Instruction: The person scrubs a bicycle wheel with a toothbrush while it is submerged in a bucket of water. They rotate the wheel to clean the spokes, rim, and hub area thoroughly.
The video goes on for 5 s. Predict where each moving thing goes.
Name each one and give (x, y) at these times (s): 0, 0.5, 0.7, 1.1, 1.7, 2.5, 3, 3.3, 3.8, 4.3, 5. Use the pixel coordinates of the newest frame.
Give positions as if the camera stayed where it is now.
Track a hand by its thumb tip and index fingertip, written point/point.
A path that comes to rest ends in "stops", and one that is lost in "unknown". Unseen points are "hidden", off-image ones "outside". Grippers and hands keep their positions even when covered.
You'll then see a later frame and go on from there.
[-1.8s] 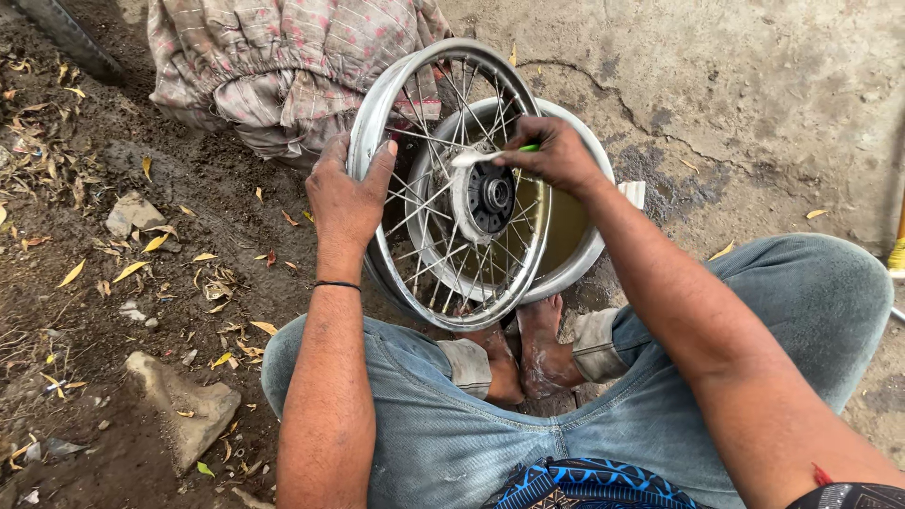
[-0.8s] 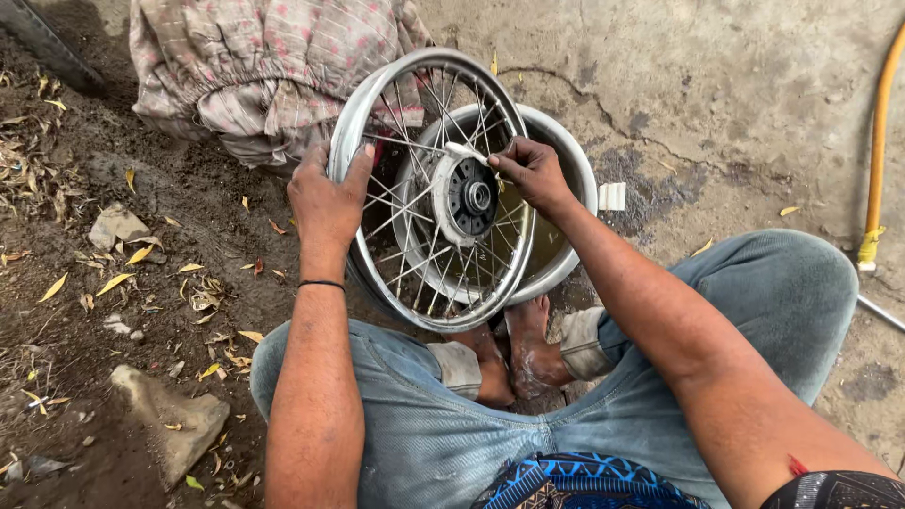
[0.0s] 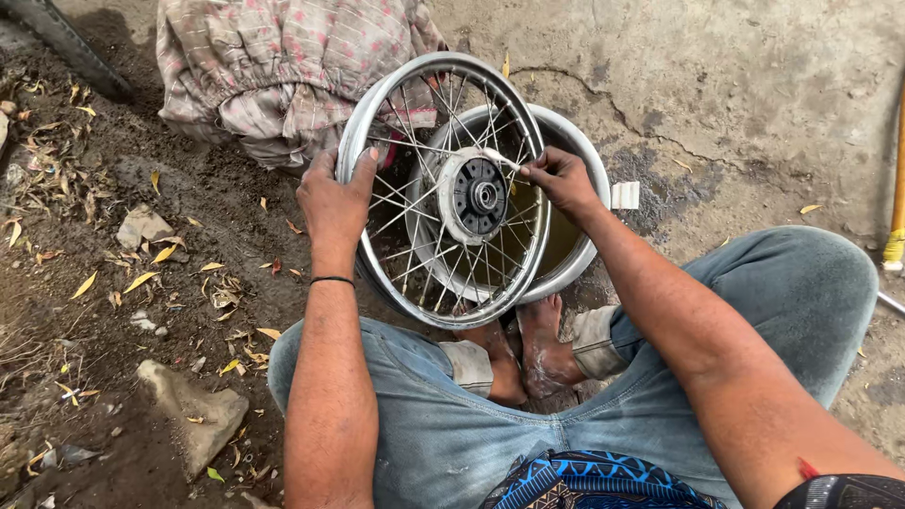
spoked metal wheel: (445, 191) (431, 191) (428, 192) (431, 193) (434, 192) (431, 192) (431, 186) (431, 187) (426, 180) (426, 182) (430, 188)
green and white toothbrush: (516, 168) (486, 160) (503, 196) (504, 193) (500, 190) (494, 228) (501, 208) (494, 204) (470, 255) (482, 249) (554, 204)
left hand: (374, 153)/(345, 155) (348, 162)/(324, 164) (342, 161)/(318, 163) (342, 169)/(322, 162) (341, 171)/(319, 159) (334, 174)/(318, 160) (333, 176)/(318, 161) (332, 173)/(316, 159) (331, 167)/(315, 154) (333, 169)/(317, 156) (342, 169)/(312, 152)
right hand: (509, 163)/(516, 166) (506, 183)/(516, 189) (507, 180)/(515, 189) (506, 183)/(512, 189) (506, 197)/(512, 204) (499, 220)/(507, 230) (494, 224)/(504, 226) (490, 224)/(501, 226) (471, 251)/(482, 254) (474, 249)/(485, 254) (544, 249)/(553, 245)

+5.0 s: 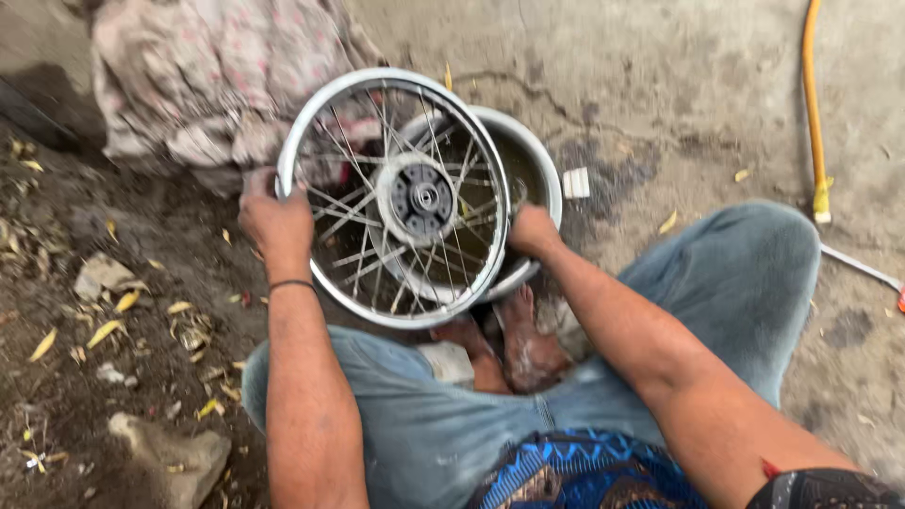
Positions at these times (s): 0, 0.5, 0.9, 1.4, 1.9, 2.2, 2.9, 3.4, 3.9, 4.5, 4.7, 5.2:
spoked metal wheel: (394, 198) (390, 199) (393, 176) (387, 191) (390, 195) (395, 185) (404, 185) (404, 188) (399, 183) (405, 181) (403, 184) (407, 191)
green and white toothbrush: (518, 205) (605, 182) (594, 192) (583, 167) (477, 224) (457, 225) (464, 220) (450, 253) (450, 252) (474, 215) (469, 188) (476, 185)
left hand: (307, 188)/(277, 175) (310, 180)/(285, 164) (317, 162)/(286, 139) (302, 165)/(278, 149) (298, 171)/(262, 160) (305, 181)/(281, 177) (314, 183)/(292, 181) (316, 185)/(292, 184) (308, 183)/(287, 182) (309, 181)/(289, 183) (311, 180)/(290, 181) (313, 186)/(286, 188)
right hand: (514, 248)/(522, 244) (598, 197)/(602, 193) (576, 211)/(607, 193) (569, 180)/(584, 179) (486, 227)/(482, 230) (467, 224)/(455, 232) (466, 237)/(453, 255) (461, 242)/(451, 262) (453, 248)/(444, 270) (478, 216)/(482, 233) (477, 209)/(484, 226) (472, 195)/(481, 200)

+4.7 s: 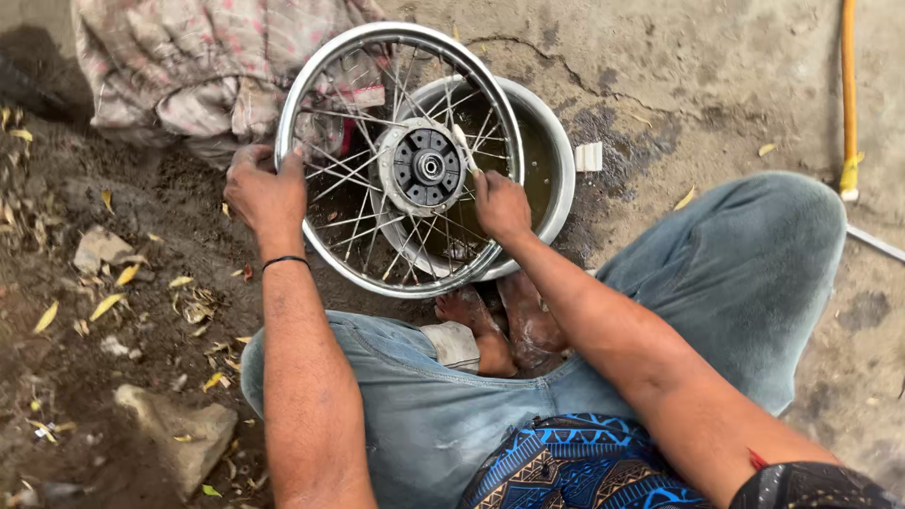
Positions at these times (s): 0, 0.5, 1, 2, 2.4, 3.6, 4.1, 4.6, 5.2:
spoked metal wheel: (400, 160) (405, 168) (405, 183) (387, 169) (388, 171) (398, 179) stops
green and white toothbrush: (472, 164) (481, 161) (467, 150) (413, 146) (435, 132) (483, 165) (458, 150) (477, 202) (471, 217)
left hand: (298, 157)/(276, 158) (302, 164)/(272, 165) (304, 166)/(274, 167) (288, 161)/(262, 165) (286, 163)/(263, 165) (278, 153)/(259, 159) (290, 159)/(271, 162) stops
right hand: (481, 187)/(488, 205) (476, 172)/(485, 177) (464, 155)/(471, 163) (436, 146)/(443, 145) (449, 137)/(457, 139) (476, 149)/(487, 155) (479, 177)/(488, 182) (479, 190)/(488, 202) (467, 216)/(477, 221)

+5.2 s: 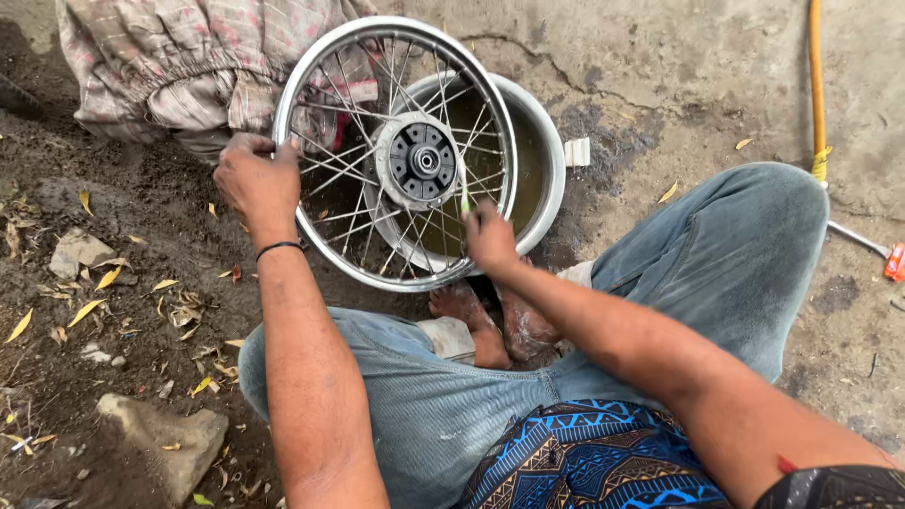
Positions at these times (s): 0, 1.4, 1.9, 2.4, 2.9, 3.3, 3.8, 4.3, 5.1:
green and white toothbrush: (465, 202) (449, 216) (421, 235) (485, 189) (462, 199) (483, 190) (458, 200) (458, 201) (528, 189)
right hand: (462, 201)/(471, 206) (441, 222)/(441, 233) (434, 246)/(445, 246) (481, 198)/(494, 190) (479, 203)/(494, 195) (477, 203)/(491, 199) (474, 203)/(489, 200) (475, 202)/(493, 199) (542, 195)/(544, 190)

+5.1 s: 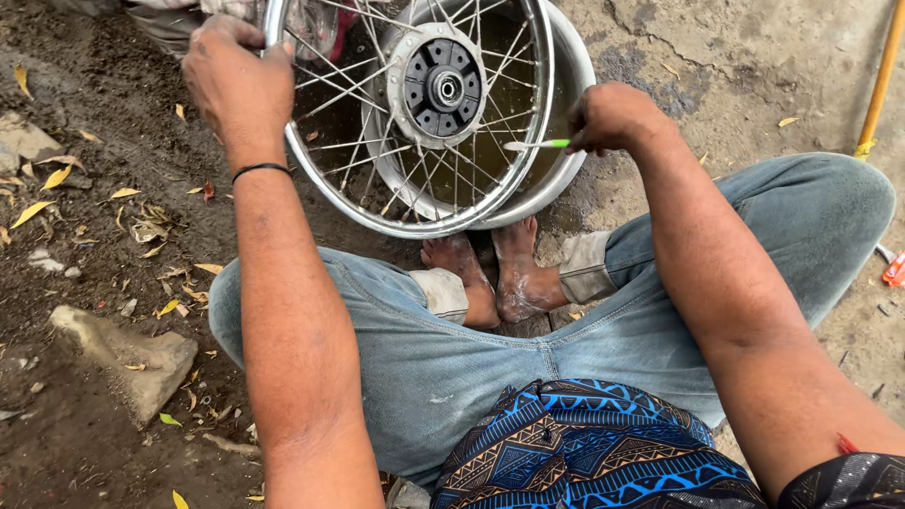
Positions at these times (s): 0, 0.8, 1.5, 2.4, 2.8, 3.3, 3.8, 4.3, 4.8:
green and white toothbrush: (554, 143) (542, 162) (465, 163) (466, 170) (418, 152) (423, 179) (418, 154) (441, 169) (427, 145)
right hand: (569, 151)/(571, 146) (552, 165)/(554, 164) (457, 161)/(469, 165) (454, 163)/(476, 168) (422, 168)/(435, 182) (413, 167)/(430, 180) (413, 164)/(423, 178) (431, 172)/(452, 184) (436, 160)/(455, 172)

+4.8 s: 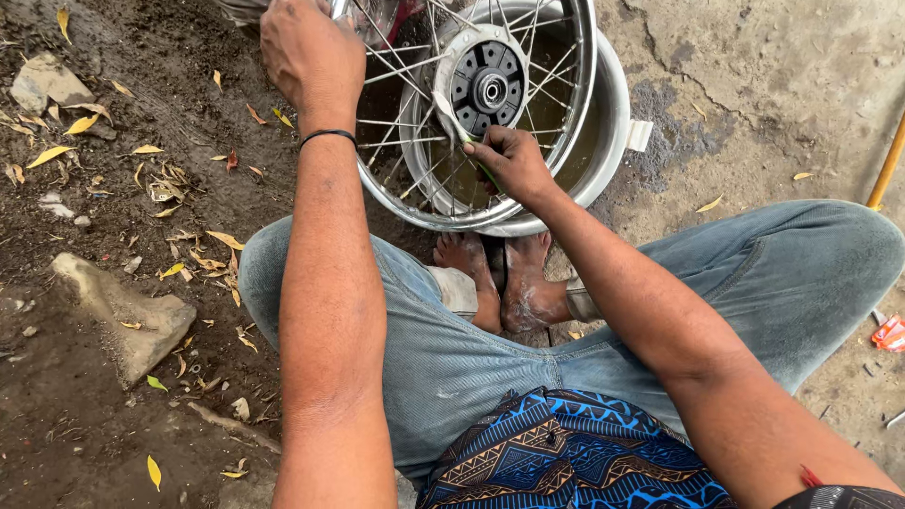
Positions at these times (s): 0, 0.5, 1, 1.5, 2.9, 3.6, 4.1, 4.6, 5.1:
spoked metal wheel: (464, 85) (460, 83) (465, 85) (458, 81) (458, 84) (453, 80) (455, 66) (451, 72) (453, 73)
green and white toothbrush: (468, 141) (543, 147) (513, 143) (532, 139) (507, 139) (552, 111) (508, 154) (511, 142) (539, 138)
left hand: (340, 23)/(328, 30) (339, 21)/(326, 26) (336, 22)/(321, 21) (336, 17)/(320, 18) (327, 14)/(309, 9) (340, 23)/(320, 30) (335, 19)/(319, 19) (332, 28)/(316, 29) (338, 34)/(314, 25)
right hand: (475, 157)/(490, 171) (526, 151)/(546, 152) (534, 146)/(552, 148) (532, 149)/(551, 151) (530, 145)/(552, 145) (548, 125)/(541, 148) (509, 155)/(500, 179) (503, 158)/(495, 179) (539, 146)/(539, 152)

